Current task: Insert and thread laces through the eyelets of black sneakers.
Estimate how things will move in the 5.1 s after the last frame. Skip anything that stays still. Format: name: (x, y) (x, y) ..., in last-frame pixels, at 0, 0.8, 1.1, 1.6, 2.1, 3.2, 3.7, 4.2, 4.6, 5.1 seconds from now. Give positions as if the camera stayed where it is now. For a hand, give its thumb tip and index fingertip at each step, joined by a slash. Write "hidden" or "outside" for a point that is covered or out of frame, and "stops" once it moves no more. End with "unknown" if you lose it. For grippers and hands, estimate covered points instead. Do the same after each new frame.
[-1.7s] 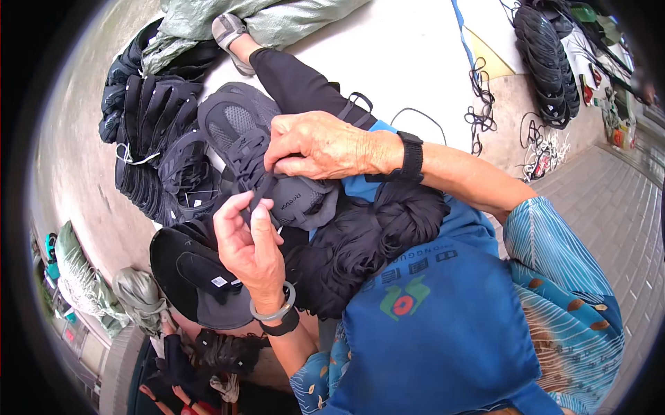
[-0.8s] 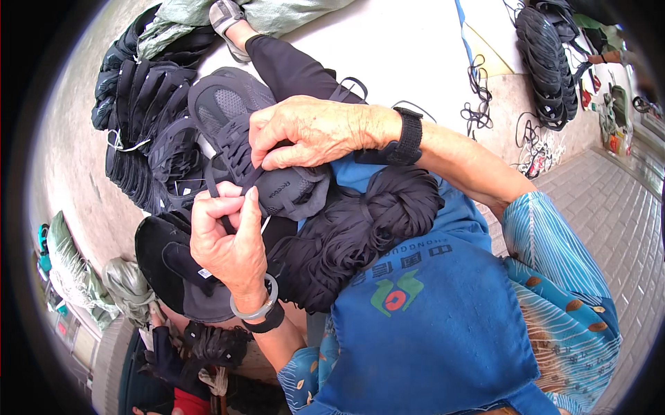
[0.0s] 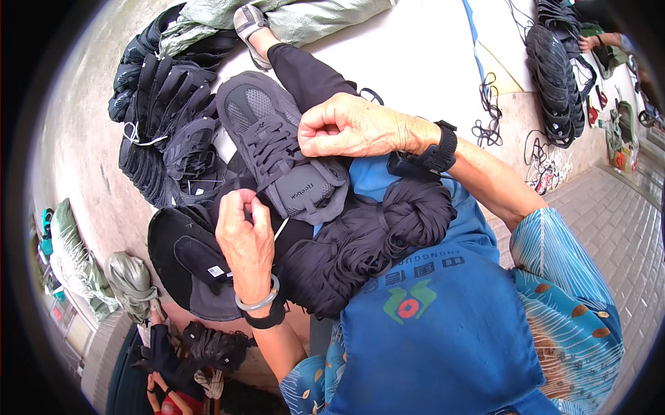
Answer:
left hand: (251, 201)/(249, 199) (262, 194)/(257, 181) (254, 195)/(251, 189) (189, 247)/(186, 245) (251, 195)/(247, 172) (151, 356)/(135, 346) (206, 309)/(195, 289) (262, 221)/(270, 213) (260, 209)/(263, 204) (250, 191)/(248, 186)
right hand: (306, 154)/(315, 154) (312, 154)/(313, 150) (312, 151)/(310, 147) (297, 160)/(291, 147) (332, 155)/(331, 147) (396, 119)/(371, 118) (394, 148)/(386, 136) (368, 178)/(368, 169) (336, 155)/(335, 150) (325, 145)/(321, 142)

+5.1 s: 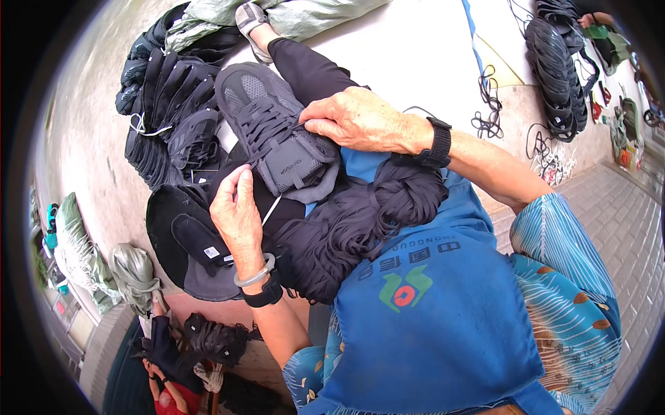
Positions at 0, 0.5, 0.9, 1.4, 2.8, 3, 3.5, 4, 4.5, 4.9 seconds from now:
flat black shoelace: (275, 139) (276, 139) (276, 138) (276, 140) (272, 138) (266, 153) (280, 183) (290, 161) (290, 149) (285, 143)
left hand: (246, 171)/(245, 167) (246, 161)/(249, 160) (250, 161)/(248, 159) (254, 160)/(248, 157) (260, 157)/(258, 152) (275, 196)/(269, 197) (312, 234)/(333, 224) (309, 202)/(331, 204) (331, 210)/(334, 204) (248, 159)/(249, 168)
right hand: (315, 125)/(313, 123) (309, 125)/(321, 126) (304, 136)/(314, 128) (304, 133)/(312, 122) (304, 138)/(300, 131) (312, 179)/(309, 170) (386, 307)/(379, 294) (366, 256)/(362, 249) (306, 189)/(306, 201) (311, 186)/(308, 207)

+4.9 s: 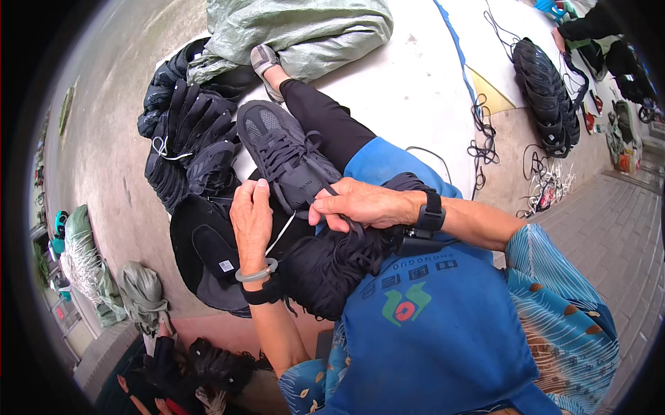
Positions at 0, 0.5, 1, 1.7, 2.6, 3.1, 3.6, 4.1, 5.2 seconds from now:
left hand: (264, 182)/(265, 191) (251, 179)/(256, 185) (298, 192)/(302, 183) (304, 202)/(301, 203) (300, 205)/(300, 220) (299, 207)/(301, 224) (297, 208)/(300, 226) (294, 209)/(300, 228) (336, 201)/(348, 212)
right hand: (318, 203)/(316, 223) (320, 260)/(327, 280) (339, 276)/(344, 266) (306, 163)/(310, 158) (301, 161)/(301, 154) (319, 158)/(315, 150) (309, 149)/(307, 152) (310, 157)/(305, 153) (305, 183)/(302, 207)

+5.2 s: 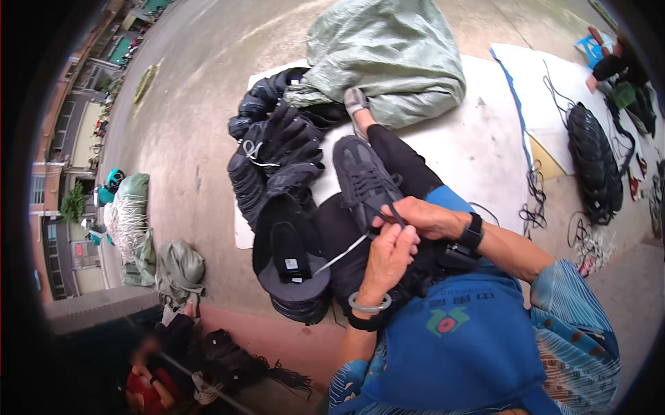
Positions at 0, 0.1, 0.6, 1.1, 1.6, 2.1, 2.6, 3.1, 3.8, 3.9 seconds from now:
flat black shoelace: (380, 202) (383, 203) (386, 206) (393, 213) (383, 215) (384, 206) (375, 206) (379, 209) (377, 200) (377, 199)
left hand: (409, 227)/(415, 238) (405, 230)/(410, 242) (408, 240)/(412, 257) (423, 260)/(425, 278) (365, 255)/(379, 265) (243, 325)/(272, 343) (207, 340)/(229, 347) (267, 280)/(274, 271) (374, 215)/(370, 211) (372, 215)/(368, 210)
right hand: (388, 207)/(379, 228) (386, 210)/(375, 223) (389, 215)/(382, 226) (415, 246)/(416, 256) (421, 258)/(418, 269) (426, 242)/(418, 254) (389, 197)/(393, 188) (395, 185)/(399, 187) (394, 190)/(397, 188) (393, 191)/(395, 190)

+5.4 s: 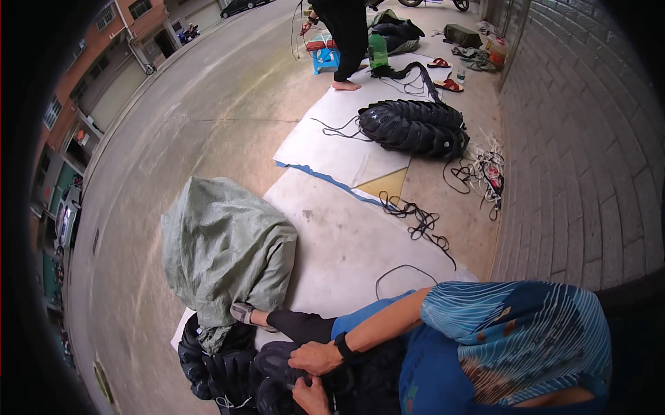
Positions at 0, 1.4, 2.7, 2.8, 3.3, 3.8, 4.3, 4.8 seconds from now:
left hand: (314, 373)/(312, 378) (312, 387)/(309, 389) (315, 407)/(311, 408) (313, 407)/(305, 404) outside outside outside (303, 389)/(309, 394)
right hand: (309, 372)/(301, 366) (307, 368)/(307, 363) (324, 365)/(321, 353) (325, 363)/(322, 350) (329, 338)/(339, 332) (302, 328)/(312, 334) (328, 299)/(334, 301) (324, 347)/(318, 345)

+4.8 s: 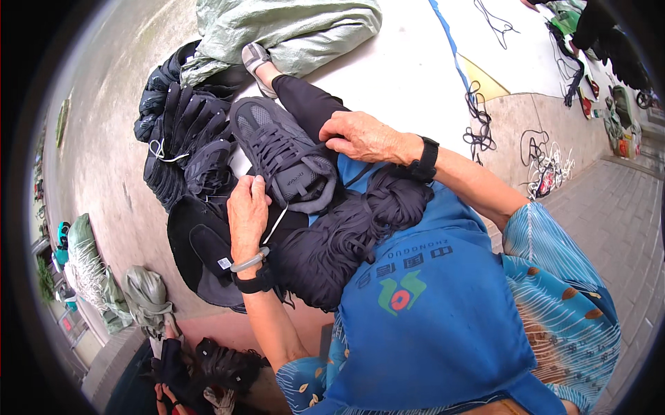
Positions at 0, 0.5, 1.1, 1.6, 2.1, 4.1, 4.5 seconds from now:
left hand: (260, 177)/(260, 188) (256, 186)/(248, 183) (263, 200)/(266, 197) (263, 192)/(263, 196) (260, 186)/(266, 195) (270, 194)/(258, 185) (266, 189)/(259, 178)
right hand: (330, 145)/(324, 138) (335, 125)/(336, 120) (362, 175)/(359, 171) (347, 150)/(347, 144) (322, 152)/(321, 147) (318, 163)/(319, 153) (320, 165)/(301, 152)

